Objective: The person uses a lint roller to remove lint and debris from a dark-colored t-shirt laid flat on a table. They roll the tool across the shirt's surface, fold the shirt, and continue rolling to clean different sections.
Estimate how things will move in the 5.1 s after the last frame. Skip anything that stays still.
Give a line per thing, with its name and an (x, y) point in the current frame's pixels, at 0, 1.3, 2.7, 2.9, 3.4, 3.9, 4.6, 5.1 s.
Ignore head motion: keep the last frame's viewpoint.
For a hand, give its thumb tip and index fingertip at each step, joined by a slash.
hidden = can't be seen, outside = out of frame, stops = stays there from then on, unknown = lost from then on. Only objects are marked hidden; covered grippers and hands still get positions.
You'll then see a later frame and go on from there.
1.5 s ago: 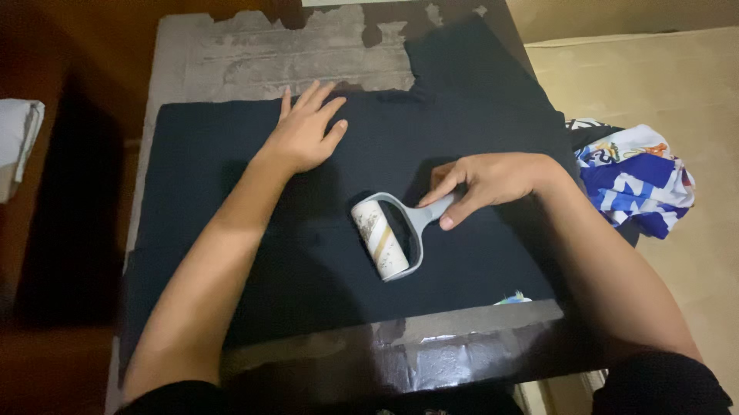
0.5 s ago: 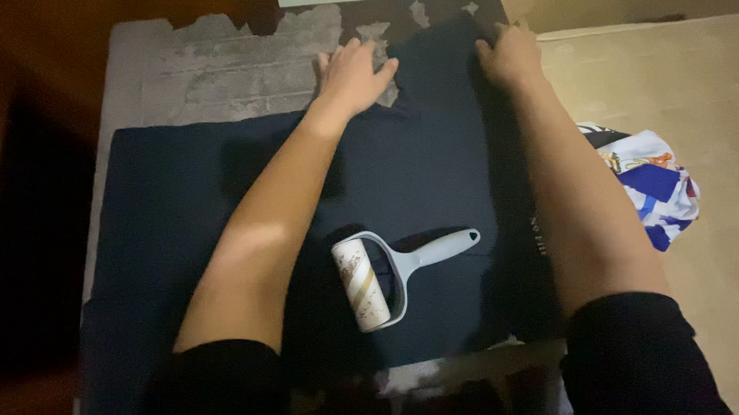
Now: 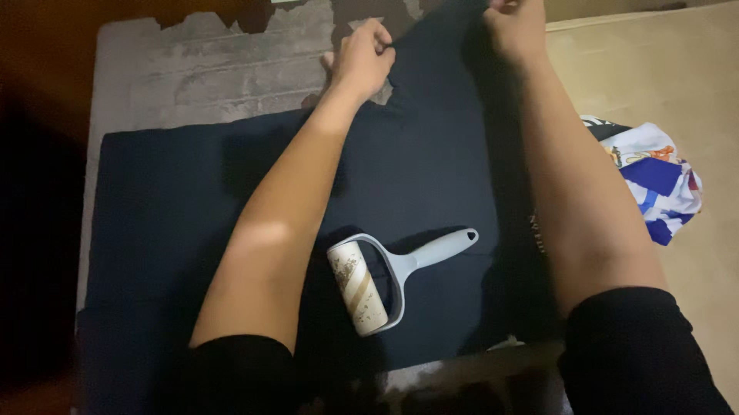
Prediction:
gray-handled lint roller: (383, 277) (383, 277) (383, 277) (383, 277) (383, 277) (383, 277) (510, 166) (511, 187)
dark navy t-shirt: (335, 225) (341, 244) (337, 234) (337, 235) (338, 242) (350, 257) stops
left hand: (390, 52)/(385, 41) (409, 170)/(418, 164) (396, 102)/(387, 85) (391, 94)/(383, 79) (417, 122)/(412, 107) (412, 148)/(407, 113) (400, 134)/(413, 112) (455, 161)/(442, 122)
right hand: (490, 13)/(494, 3) (549, 143)/(527, 96) (515, 83)/(527, 63) (519, 83)/(529, 62) (495, 92)/(502, 71) (458, 137)/(461, 99) (540, 195)/(553, 163) (543, 210)/(550, 219)

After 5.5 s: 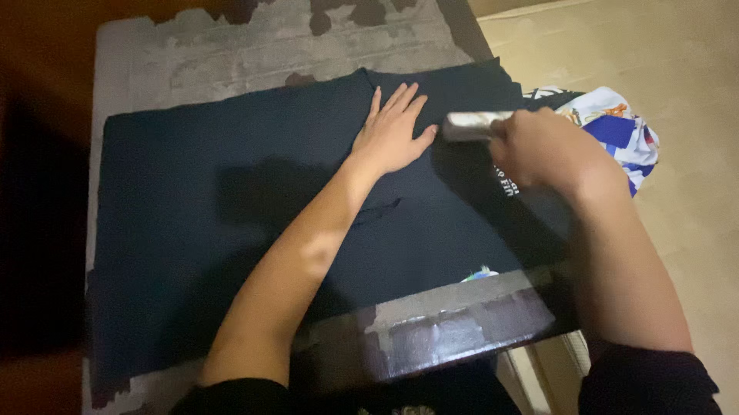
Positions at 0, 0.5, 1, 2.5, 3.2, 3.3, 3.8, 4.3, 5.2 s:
gray-handled lint roller: (478, 127) (478, 86) (479, 65) (486, 138) (451, 130) (454, 138) (453, 110) (446, 76) (449, 109)
left hand: (433, 128)/(421, 94) (434, 129)/(421, 94) (435, 131)/(420, 96) (434, 130)/(421, 96) (400, 131)/(387, 101) stops
right hand: (503, 140)/(503, 142) (494, 109)/(491, 101) (480, 87)/(482, 66) (504, 158)/(509, 163) (459, 148)/(468, 157) (465, 159)/(472, 164) (462, 132)/(467, 135) (447, 101)/(450, 91) (453, 132)/(455, 128)

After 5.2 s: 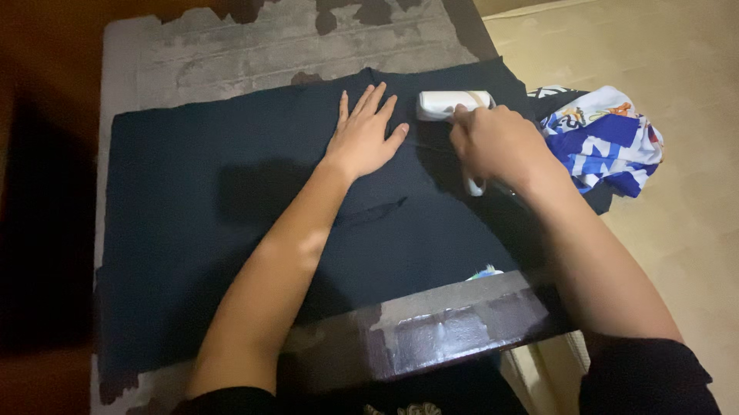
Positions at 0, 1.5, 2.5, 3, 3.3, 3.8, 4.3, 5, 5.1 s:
gray-handled lint roller: (455, 107) (419, 99) (413, 81) (416, 96) (417, 124) (403, 118) (355, 260) (358, 205) (358, 205)
left hand: (404, 127)/(391, 97) (361, 108)/(352, 82) (363, 110)/(353, 82) (363, 110)/(354, 83) (363, 109)/(354, 83) (339, 76)/(343, 64) (285, 120)/(276, 92) (144, 119)/(151, 96) (141, 126)/(133, 104)
right hand: (459, 129)/(461, 126) (423, 130)/(425, 110) (419, 104)/(418, 92) (419, 123)/(424, 117) (433, 136)/(436, 137) (435, 136)/(431, 100) (395, 256)/(383, 240) (465, 71)/(461, 60) (471, 78)/(467, 67)

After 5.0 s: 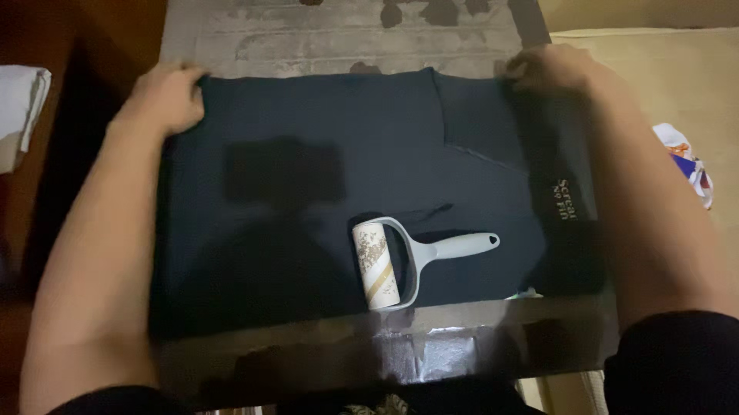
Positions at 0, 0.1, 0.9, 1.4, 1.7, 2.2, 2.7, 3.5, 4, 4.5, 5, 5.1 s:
dark navy t-shirt: (375, 194) (373, 198) (372, 157) (375, 170) stops
left hand: (195, 89)/(205, 66) (191, 95)/(185, 72) (147, 79)/(147, 68) (173, 175)/(169, 160) (198, 122)/(186, 123) (329, 119)/(326, 97) (362, 151)/(355, 125) (362, 160)/(356, 154) (346, 128)/(345, 116) (364, 159)/(352, 102) (245, 121)/(201, 95) (237, 120)/(190, 97)
right hand: (517, 84)/(514, 72) (522, 91)/(518, 80) (567, 61)/(575, 56) (563, 145)/(556, 132) (554, 126)/(547, 107) (448, 110)/(442, 98) (445, 149)/(447, 124) (455, 156)/(449, 152) (492, 101)/(507, 64) (493, 126)/(517, 70) (437, 106)/(452, 57) (438, 116)/(453, 62)

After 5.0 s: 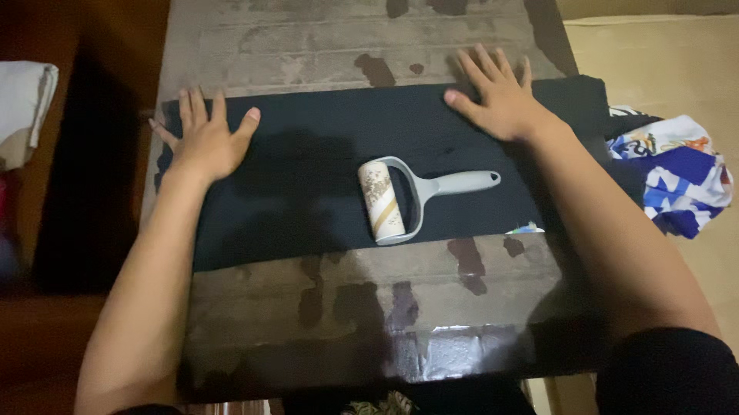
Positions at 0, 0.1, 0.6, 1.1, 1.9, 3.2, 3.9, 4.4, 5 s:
gray-handled lint roller: (406, 195) (406, 195) (406, 195) (406, 195) (406, 195) (611, 66) (604, 54) (607, 68) (608, 74)
dark navy t-shirt: (385, 159) (385, 159) (385, 159) (386, 159) (392, 136) stops
left hand: (255, 114)/(211, 89) (247, 113)/(200, 90) (187, 109)/(174, 85) (180, 116)/(171, 104) (275, 103)/(250, 70) (500, 130)/(501, 102) stops
right hand: (446, 101)/(462, 51) (447, 110)/(462, 57) (492, 81)/(491, 54) (560, 99)/(553, 89) (455, 186)/(441, 150) (611, 86)/(615, 73) (610, 76)/(611, 64) (614, 84)/(609, 77) (602, 94)/(603, 83)

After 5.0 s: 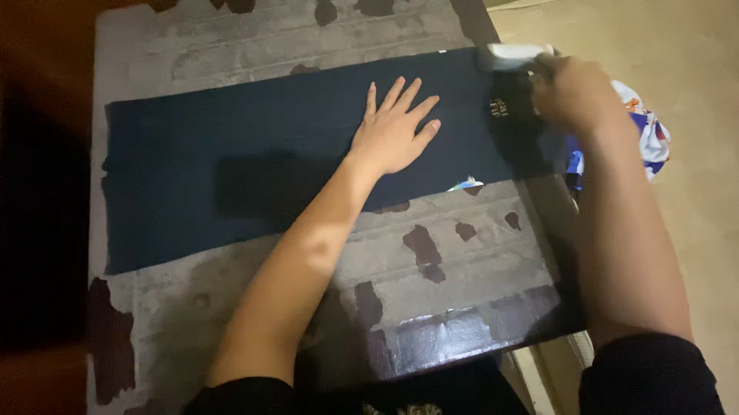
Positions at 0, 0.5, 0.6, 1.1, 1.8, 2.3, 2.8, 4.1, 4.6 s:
gray-handled lint roller: (520, 58) (522, 79) (523, 69) (484, 74) (481, 61) (471, 46) (475, 54) (478, 84) (443, 93)
left hand: (437, 123)/(435, 95) (436, 125)/(435, 97) (437, 125)/(436, 98) (439, 125)/(441, 97) (437, 126)/(439, 103) (435, 126)/(437, 105) (435, 126)/(438, 104) (421, 98)/(425, 84) (393, 103)/(381, 78)
right hand: (534, 74)/(535, 63) (547, 91)/(545, 84) (543, 89)/(541, 76) (501, 103)/(502, 86) (493, 87)/(492, 69) (481, 79)/(483, 53) (485, 84)/(486, 62) (498, 106)/(493, 87) (463, 116)/(459, 96)

